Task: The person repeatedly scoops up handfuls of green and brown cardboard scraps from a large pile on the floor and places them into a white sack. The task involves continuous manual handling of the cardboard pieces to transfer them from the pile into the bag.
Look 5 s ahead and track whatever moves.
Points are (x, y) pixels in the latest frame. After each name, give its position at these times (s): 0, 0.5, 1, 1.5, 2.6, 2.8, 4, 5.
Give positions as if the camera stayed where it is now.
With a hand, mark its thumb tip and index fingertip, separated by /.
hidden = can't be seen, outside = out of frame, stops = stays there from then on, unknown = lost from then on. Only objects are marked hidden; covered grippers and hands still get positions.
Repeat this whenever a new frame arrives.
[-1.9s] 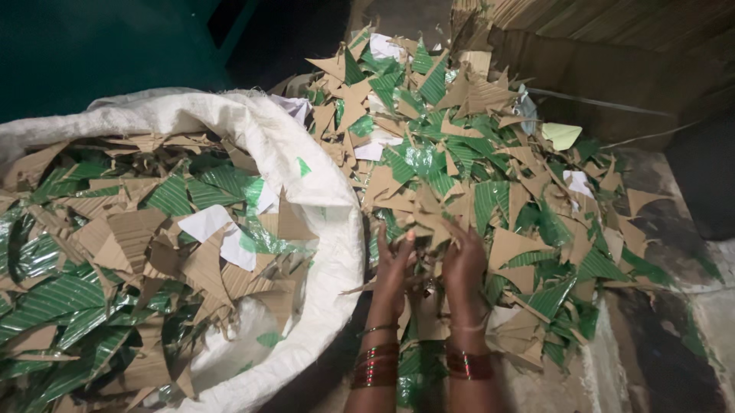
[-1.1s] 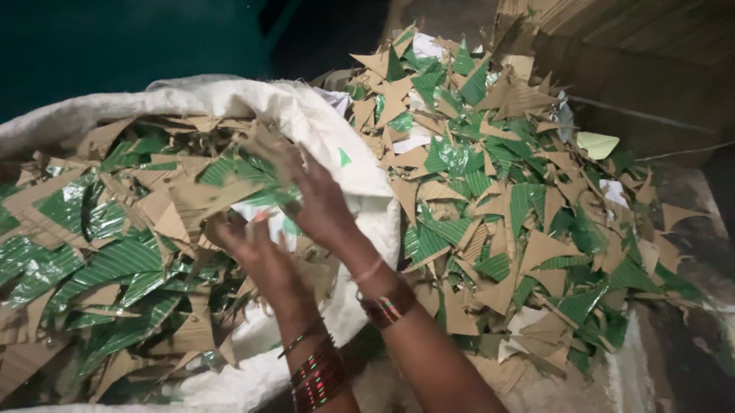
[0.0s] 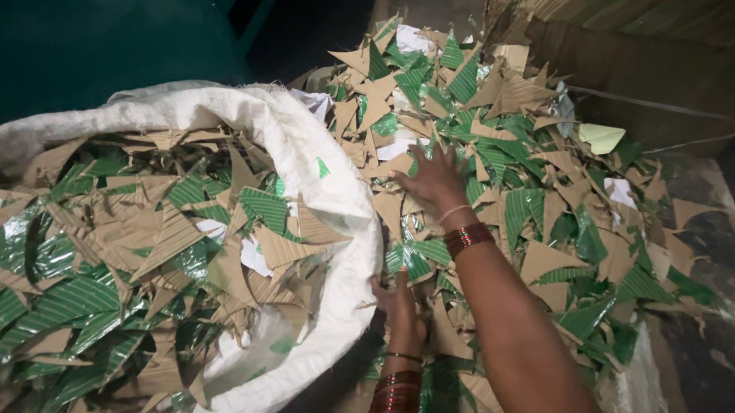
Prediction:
handful of green and brown cardboard scraps: hidden (416, 261) (417, 251) (455, 264) (442, 240) (441, 240) (130, 173) hidden
left hand: (403, 268)/(373, 276) (403, 263)/(378, 268) (408, 263)/(419, 263) (422, 256)/(385, 257) (432, 262)/(416, 247) (435, 261)/(420, 243) (136, 232)/(80, 218) (422, 292)/(406, 283)
right hand: (394, 176)/(413, 145) (395, 230)/(408, 201) (409, 248)/(411, 234) (478, 236)/(514, 215) (442, 255)/(442, 228) (442, 252)/(442, 235) (184, 206)/(165, 167) (379, 216)/(386, 184)

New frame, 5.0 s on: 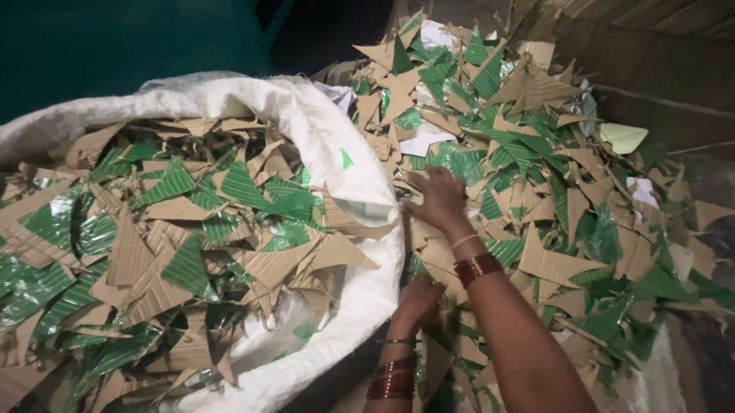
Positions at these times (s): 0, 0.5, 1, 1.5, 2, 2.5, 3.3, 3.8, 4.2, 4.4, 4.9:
handful of green and brown cardboard scraps: hidden hidden (466, 267) (455, 261) (447, 251) (459, 234) (246, 195) hidden hidden hidden hidden
left hand: (442, 285)/(426, 275) (404, 259)/(361, 246) (459, 300)/(406, 257) (457, 285)/(407, 254) (450, 285)/(428, 252) (464, 269)/(442, 231) (283, 220)/(229, 197) (222, 272)/(144, 289) (356, 246)/(348, 232) (419, 294)/(408, 281) (382, 286)/(362, 271)
right hand: (404, 207)/(411, 176) (433, 252)/(436, 227) (496, 242)/(523, 216) (466, 255)/(492, 229) (450, 271)/(468, 244) (462, 256)/(478, 233) (271, 220)/(269, 174) (340, 245)/(346, 215) (395, 347)/(396, 346) (387, 361)/(384, 354) (414, 352)/(408, 328)

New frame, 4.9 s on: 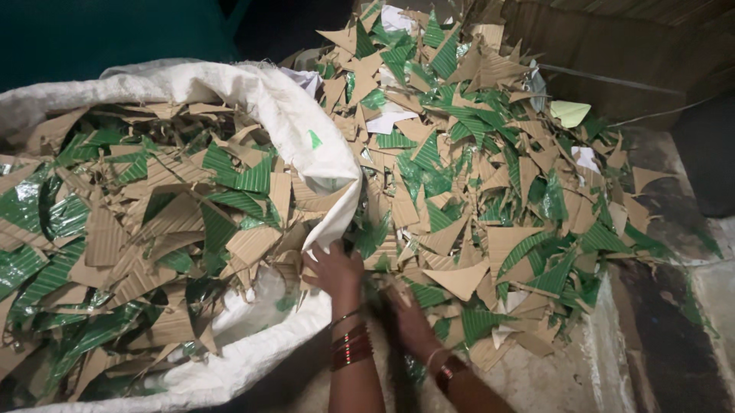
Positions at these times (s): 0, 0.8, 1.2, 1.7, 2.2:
handful of green and brown cardboard scraps: hidden (425, 248) (478, 261) (473, 253) (488, 256)
left hand: (357, 256)/(337, 244) (407, 244)/(408, 249) (446, 246)/(408, 239) (467, 264)/(439, 241) (465, 260)/(435, 243)
right hand: (391, 317)/(384, 296) (427, 261)/(424, 251) (529, 247)/(561, 241) (487, 251)/(510, 239) (529, 251)/(548, 249)

